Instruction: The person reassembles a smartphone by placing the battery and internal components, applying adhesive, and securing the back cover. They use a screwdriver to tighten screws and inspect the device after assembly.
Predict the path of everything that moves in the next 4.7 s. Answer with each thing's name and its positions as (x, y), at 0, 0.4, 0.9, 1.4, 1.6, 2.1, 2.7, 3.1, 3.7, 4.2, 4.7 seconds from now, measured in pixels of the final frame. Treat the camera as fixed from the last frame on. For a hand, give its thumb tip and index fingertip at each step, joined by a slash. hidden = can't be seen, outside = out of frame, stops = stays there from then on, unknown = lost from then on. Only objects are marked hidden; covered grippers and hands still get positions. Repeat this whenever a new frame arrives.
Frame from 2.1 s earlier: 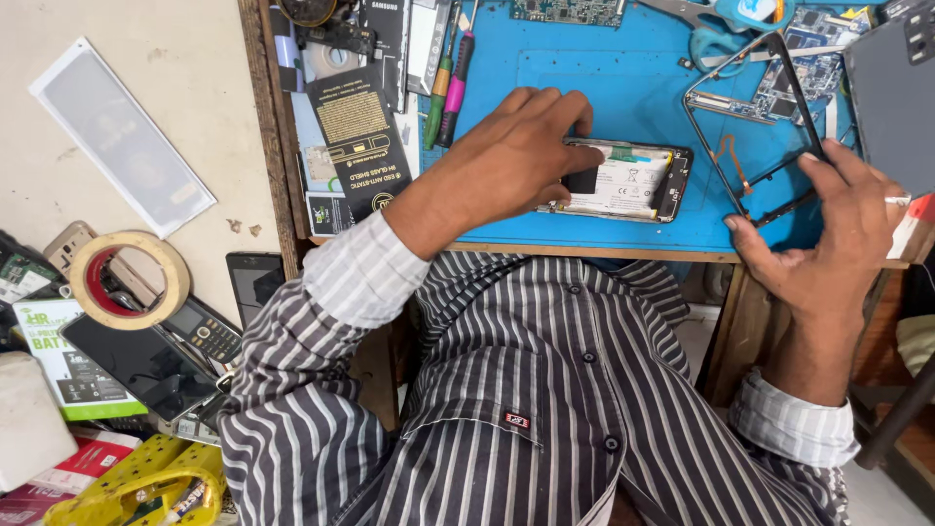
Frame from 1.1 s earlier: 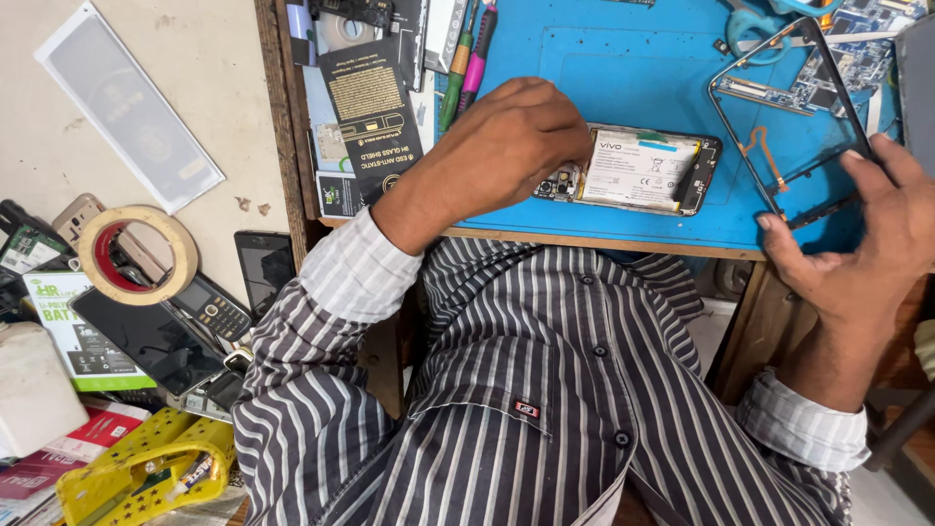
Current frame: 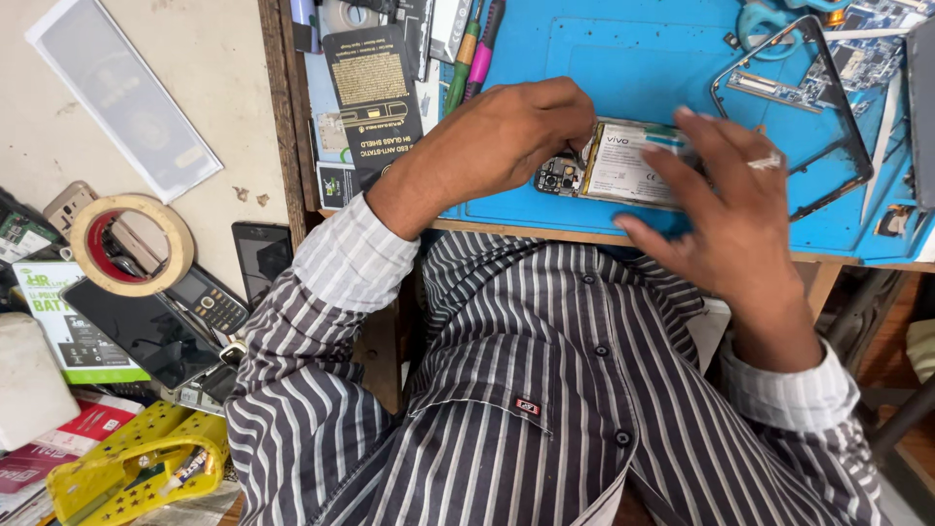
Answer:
dark hollow phone mid-frame: (792, 120) (792, 120) (792, 120) (809, 112) (823, 120) (832, 169) (668, 132) (642, 123) (642, 124) (646, 131) (642, 138)
motherboard cover with black graphite flap: (570, 150) (574, 137) (581, 119) (615, 61) (609, 56) (593, 46) stops
left hand: (574, 140)/(585, 132) (571, 150)/(596, 137) (558, 94)/(583, 81) (591, 37)/(635, 1) (653, 87)/(719, 32) (782, 188)/outside (681, 216)/(673, 62) (600, 184)/(551, 29) (561, 211)/(538, 148) (570, 221)/(571, 193) (575, 213)/(570, 187)
right hand: (623, 220)/(657, 155) (612, 210)/(611, 158) (619, 226)/(637, 161) (766, 213)/(872, 134) (790, 198)/(896, 140) (822, 215)/(849, 84) (668, 179)/(686, 164) (655, 167)/(648, 155) (651, 171)/(645, 160) (652, 181)/(634, 153) (652, 187)/(630, 162)

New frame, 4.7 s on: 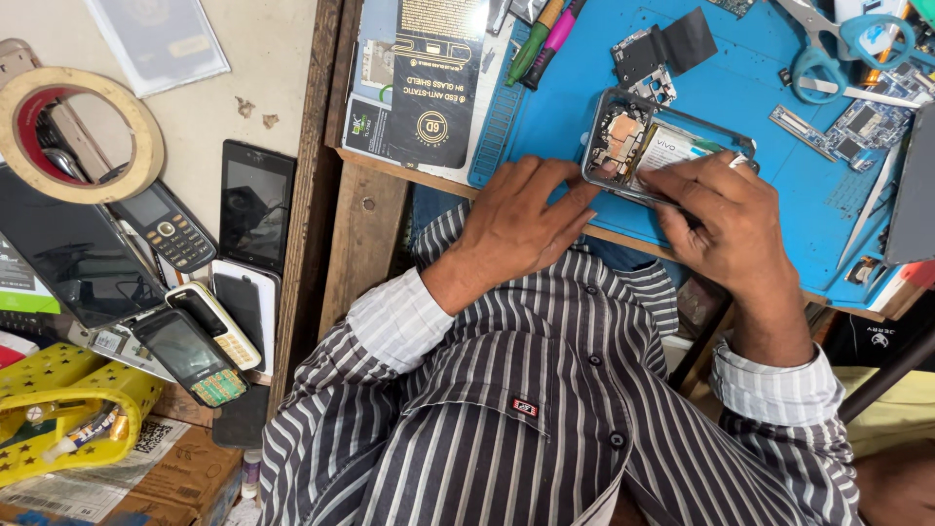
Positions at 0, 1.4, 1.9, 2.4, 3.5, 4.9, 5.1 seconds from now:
left hand: (587, 214)/(592, 188) (587, 208)/(598, 194) (598, 202)/(598, 187) (574, 180)/(596, 119) (580, 201)/(608, 138) (597, 210)/(606, 146) (597, 181)/(625, 141)
right hand: (659, 204)/(649, 175) (661, 201)/(646, 182) (648, 200)/(635, 182) (643, 209)/(631, 183) (652, 212)/(634, 182) (654, 202)/(642, 180) (655, 202)/(654, 184)

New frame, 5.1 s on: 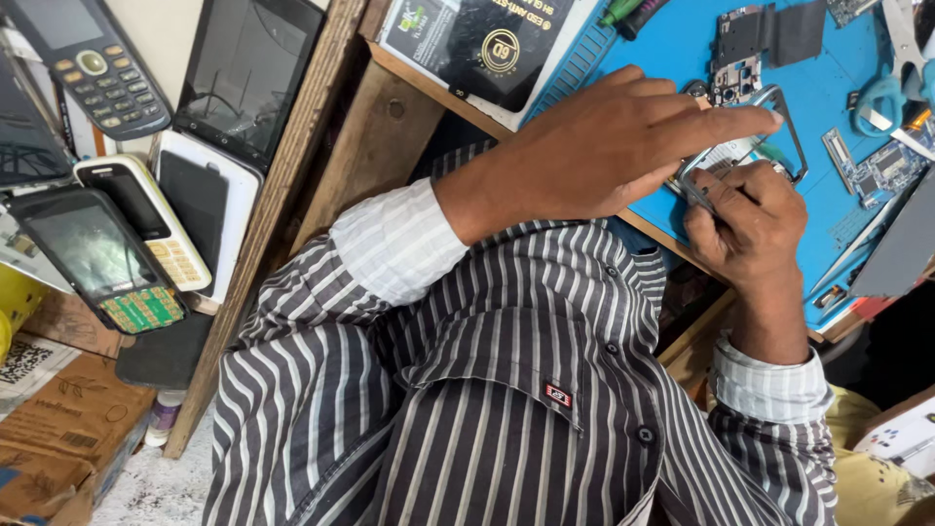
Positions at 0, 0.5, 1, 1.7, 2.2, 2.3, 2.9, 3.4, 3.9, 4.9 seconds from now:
dark hollow phone mid-frame: (738, 152) (725, 160) (726, 161) (730, 166) (728, 165) (725, 167) (727, 170) (716, 176) (754, 172) (762, 139)
motherboard cover with black graphite flap: (761, 44) (761, 44) (761, 44) (761, 44) (761, 44) (761, 44) (761, 44) (761, 44) (761, 44) (773, 0)
left hand: (681, 159)/(769, 117) (656, 148)/(717, 118) (643, 164)/(712, 118) (645, 175)/(722, 120) (640, 175)/(717, 120) (636, 180)/(714, 121) (635, 185)/(709, 127) (636, 210)/(708, 121) (691, 202)/(785, 114) (745, 69)/outside
right hand: (691, 196)/(698, 177) (686, 202)/(680, 165) (690, 201)/(689, 165) (691, 213)/(686, 168) (684, 207)/(690, 183) (686, 204)/(683, 174) (681, 206)/(682, 174) (670, 210)/(680, 182) (684, 213)/(726, 181) (704, 180)/(859, 97)

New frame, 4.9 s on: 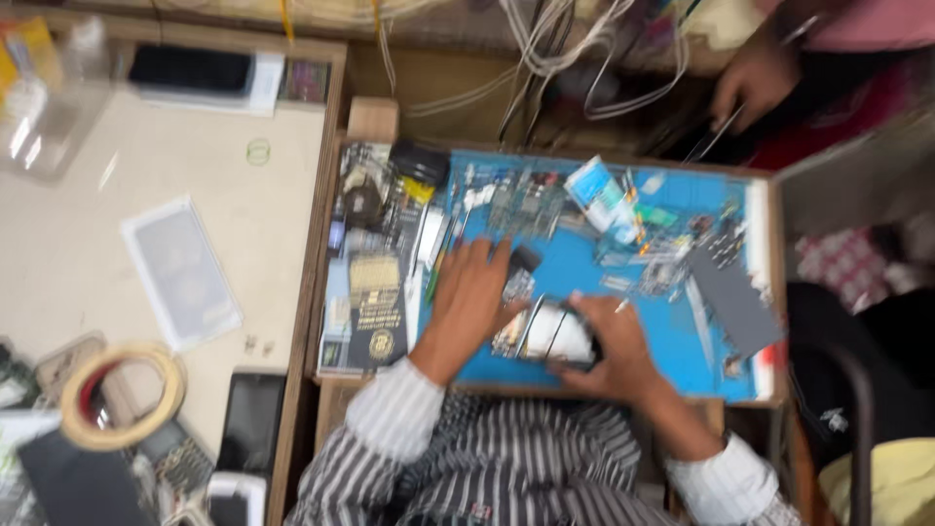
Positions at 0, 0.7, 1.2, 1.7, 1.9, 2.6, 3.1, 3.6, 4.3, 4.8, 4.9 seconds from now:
dark hollow phone mid-frame: (558, 330) (552, 338) (565, 333) (557, 351) (559, 352) (553, 356) (552, 334) (562, 347) stops
motherboard cover with black graphite flap: (519, 272) (526, 283) (520, 291) (522, 342) (529, 348) (529, 350) (528, 353) (521, 357) stops
left hand: (526, 303)/(506, 235) (520, 311)/(529, 244) (511, 306)/(516, 283) (520, 346)/(525, 322) (520, 363)/(526, 329) (510, 380)/(510, 354) (508, 379)/(509, 355) (504, 400)/(504, 367) stops
right hand: (555, 364)/(576, 294) (545, 372)/(568, 295) (567, 373)/(586, 299) (550, 394)/(568, 316) (552, 394)/(570, 316) (557, 402)/(567, 320) (553, 383)/(580, 313) (542, 413)/(537, 386) (535, 396)/(536, 389) (540, 410)/(533, 391) (542, 411)/(536, 390)

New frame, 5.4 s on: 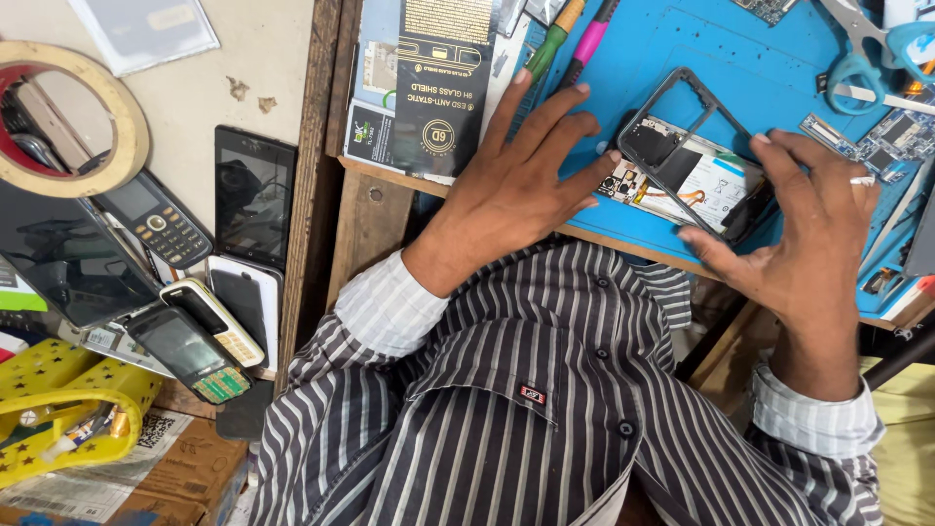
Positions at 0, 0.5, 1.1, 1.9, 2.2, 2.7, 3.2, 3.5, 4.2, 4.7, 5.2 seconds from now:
dark hollow phone mid-frame: (700, 155) (678, 175) (684, 176) (693, 180) (689, 176) (684, 170) (690, 165) (686, 164) stops
motherboard cover with black graphite flap: (647, 158) (644, 157) (652, 159) (675, 161) (673, 157) (642, 153) (645, 154) (644, 148) (652, 155) stops
left hand: (589, 211)/(608, 165) (552, 179)/(574, 161) (607, 208)/(626, 143) (653, 166)/(693, 149) (646, 175)/(675, 156) (635, 165)/(647, 154) (626, 171)/(634, 157) (624, 181)/(619, 162) (600, 214)/(634, 129) (597, 212)/(641, 119) (614, 198)/(635, 107)
right hand: (685, 232)/(760, 147) (686, 239)/(741, 166) (686, 247)/(740, 166) (688, 236)/(756, 175) (683, 234)/(752, 168) (680, 236)/(754, 161) (683, 237)/(757, 152) (684, 246)/(762, 152) (695, 246)/(747, 164) (695, 248)/(751, 159) (713, 247)/(777, 171)

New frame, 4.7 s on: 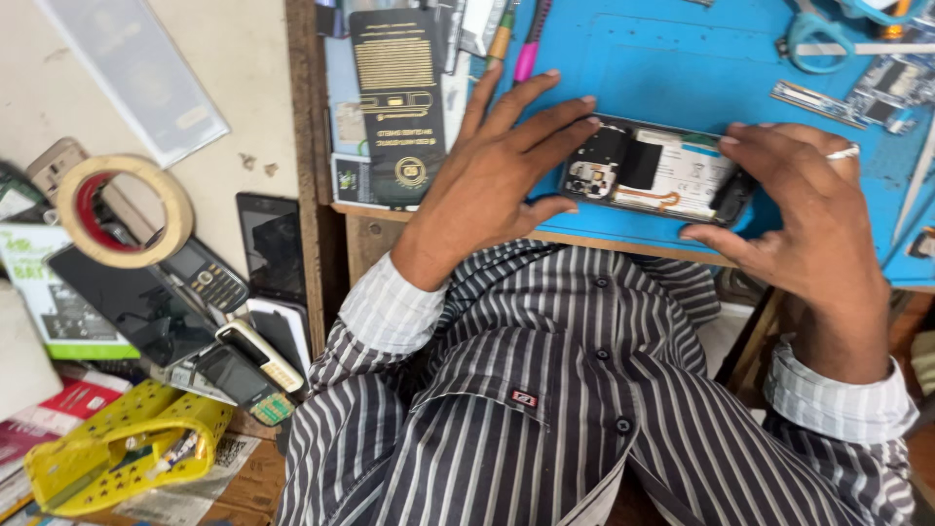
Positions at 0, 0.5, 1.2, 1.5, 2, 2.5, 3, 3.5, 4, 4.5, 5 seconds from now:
opened Vivo smartphone body with white battery: (656, 171) (657, 167) (655, 173) (657, 185) (672, 207) (707, 191) (708, 193) (715, 181) (721, 179) (727, 144) (730, 137)
dark hollow phone mid-frame: (657, 171) (656, 167) (653, 174) (656, 182) (673, 193) (708, 181) (707, 187) (712, 176) (718, 172) (732, 130) (735, 119)
left hand: (573, 219)/(595, 126) (583, 204)/(586, 116) (583, 205)/(574, 110) (580, 219)/(574, 127) (583, 217)/(580, 167) (609, 183)/(616, 149) (612, 177)/(618, 160) (619, 166)/(624, 147) (624, 166)/(629, 147) (658, 109)/(676, 84) (660, 92)/(671, 68)
right hand: (687, 241)/(724, 145) (712, 238)/(768, 151) (711, 245)/(767, 147) (713, 243)/(765, 153) (737, 231)/(778, 192) (768, 203)/(806, 190) (785, 207)/(805, 190) (763, 189)/(789, 172) (702, 180)/(725, 170) (813, 150)/(825, 146) (816, 160)/(827, 148)

